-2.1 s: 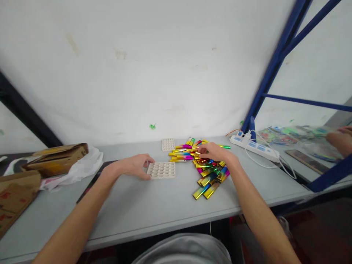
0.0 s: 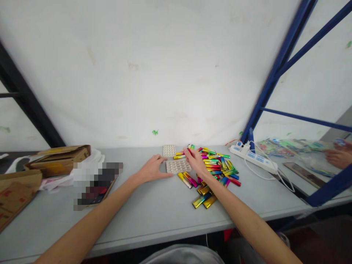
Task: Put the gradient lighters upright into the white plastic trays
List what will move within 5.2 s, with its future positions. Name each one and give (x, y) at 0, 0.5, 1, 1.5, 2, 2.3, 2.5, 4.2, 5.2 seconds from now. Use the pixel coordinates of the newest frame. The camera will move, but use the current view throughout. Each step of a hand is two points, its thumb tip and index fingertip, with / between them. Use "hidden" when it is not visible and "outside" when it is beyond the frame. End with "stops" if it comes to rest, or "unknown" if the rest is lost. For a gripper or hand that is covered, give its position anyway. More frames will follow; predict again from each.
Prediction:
red-gold gradient lighter: hidden (189, 156) (187, 157) (184, 157) (179, 158) (177, 158) (175, 157) (167, 156) (167, 156)
left hand: (172, 175)/(170, 161) (172, 175)/(170, 163) (172, 175)/(170, 163) (173, 175)/(170, 163) (173, 174)/(170, 160) (174, 173)/(171, 157) (174, 173)/(172, 157) (167, 171)/(169, 169) (170, 173)/(167, 165)

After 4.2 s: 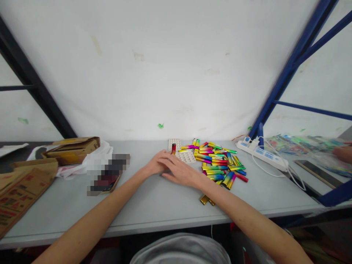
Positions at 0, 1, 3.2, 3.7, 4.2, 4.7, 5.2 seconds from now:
blue-gold gradient lighter: hidden hidden (200, 146) (192, 145) (192, 147) (188, 139) (188, 145)
right hand: (163, 175)/(156, 164) (203, 159)/(202, 157) (197, 147)/(196, 143) (193, 146)/(190, 141) (190, 146)/(187, 144) (181, 136)/(181, 143) (183, 143)/(185, 150)

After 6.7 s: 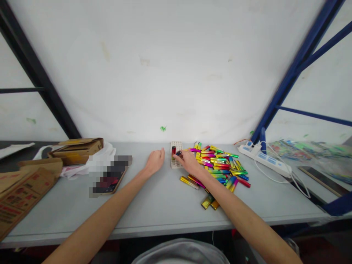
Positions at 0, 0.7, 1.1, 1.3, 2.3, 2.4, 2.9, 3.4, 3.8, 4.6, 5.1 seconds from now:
pink-gold gradient lighter: hidden hidden (189, 150) (189, 150) (194, 146) (191, 147) (194, 148) (194, 150) (192, 152) (184, 156) (180, 155)
left hand: (164, 149)/(164, 161) (165, 150)/(169, 160) (166, 150)/(171, 159) (166, 149)/(169, 160) (166, 149)/(162, 161) (165, 149)/(162, 161) (171, 156)/(168, 156) (175, 168)/(173, 155) (177, 168)/(174, 157) (178, 170)/(175, 160) (179, 170)/(174, 162)
right hand: (173, 156)/(177, 157) (172, 156)/(177, 155) (196, 148)/(196, 148) (194, 150)/(191, 148) (195, 138)/(194, 143) (193, 140)/(191, 144) (187, 144)/(191, 154) (188, 148)/(191, 156) (186, 149)/(191, 157) (179, 153)/(186, 160) (174, 157)/(180, 161)

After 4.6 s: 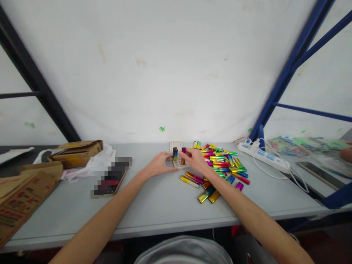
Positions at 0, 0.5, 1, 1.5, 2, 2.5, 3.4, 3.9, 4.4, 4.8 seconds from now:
pink-gold gradient lighter: (195, 177) (195, 177) (195, 177) (192, 161) (190, 150) (194, 151) (190, 154) (187, 153) (185, 157) (181, 157)
left hand: (178, 169)/(175, 159) (179, 169)/(174, 162) (180, 169)/(174, 162) (179, 169)/(174, 162) (179, 170)/(174, 161) (179, 170)/(175, 160) (178, 160)/(176, 155) (178, 162)/(176, 157) (177, 170)/(176, 158) (178, 170)/(177, 159)
right hand: (179, 152)/(186, 159) (174, 157)/(180, 161) (183, 167)/(187, 167) (194, 164)/(195, 162) (189, 141)/(189, 145) (186, 148)/(193, 156) (183, 152)/(190, 159) (182, 152)/(186, 157) (182, 154)/(188, 159) (179, 159)/(182, 161)

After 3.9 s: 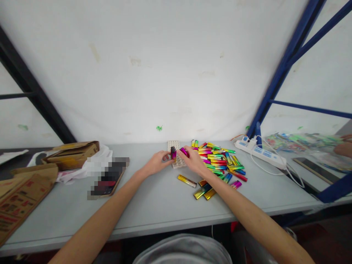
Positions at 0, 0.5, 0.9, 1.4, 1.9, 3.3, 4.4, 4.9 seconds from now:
pink-gold gradient lighter: (184, 153) (183, 156) (178, 156) (175, 159) stops
silver-gold gradient lighter: (187, 181) (187, 181) (187, 181) (187, 181) (184, 170) (185, 152) stops
left hand: (175, 161)/(173, 156) (175, 169)/(173, 157) stops
right hand: (179, 151)/(183, 157) (180, 153)/(185, 158) (177, 158)/(179, 160) (177, 169)/(183, 168) (181, 171)/(181, 170) (180, 149)/(181, 154) (180, 151)/(188, 160) (180, 151)/(186, 157)

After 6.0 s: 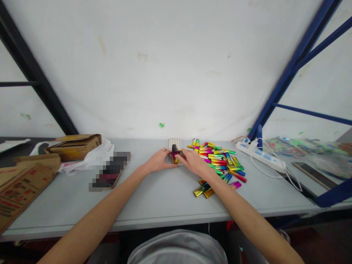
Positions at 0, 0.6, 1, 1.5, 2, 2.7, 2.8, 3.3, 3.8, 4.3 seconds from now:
silver-gold gradient lighter: (194, 142) (194, 142) (195, 140) (194, 142) (192, 137) (192, 145) (193, 146) (190, 150) (191, 150) (185, 151)
right hand: (177, 156)/(180, 157) (173, 161)/(178, 157) (194, 138)/(195, 138) (193, 145)/(193, 141) (190, 137)/(191, 136) (190, 142)/(190, 149) (190, 142)/(191, 151) (186, 149)/(191, 157) (186, 149)/(191, 157) (181, 151)/(183, 156)

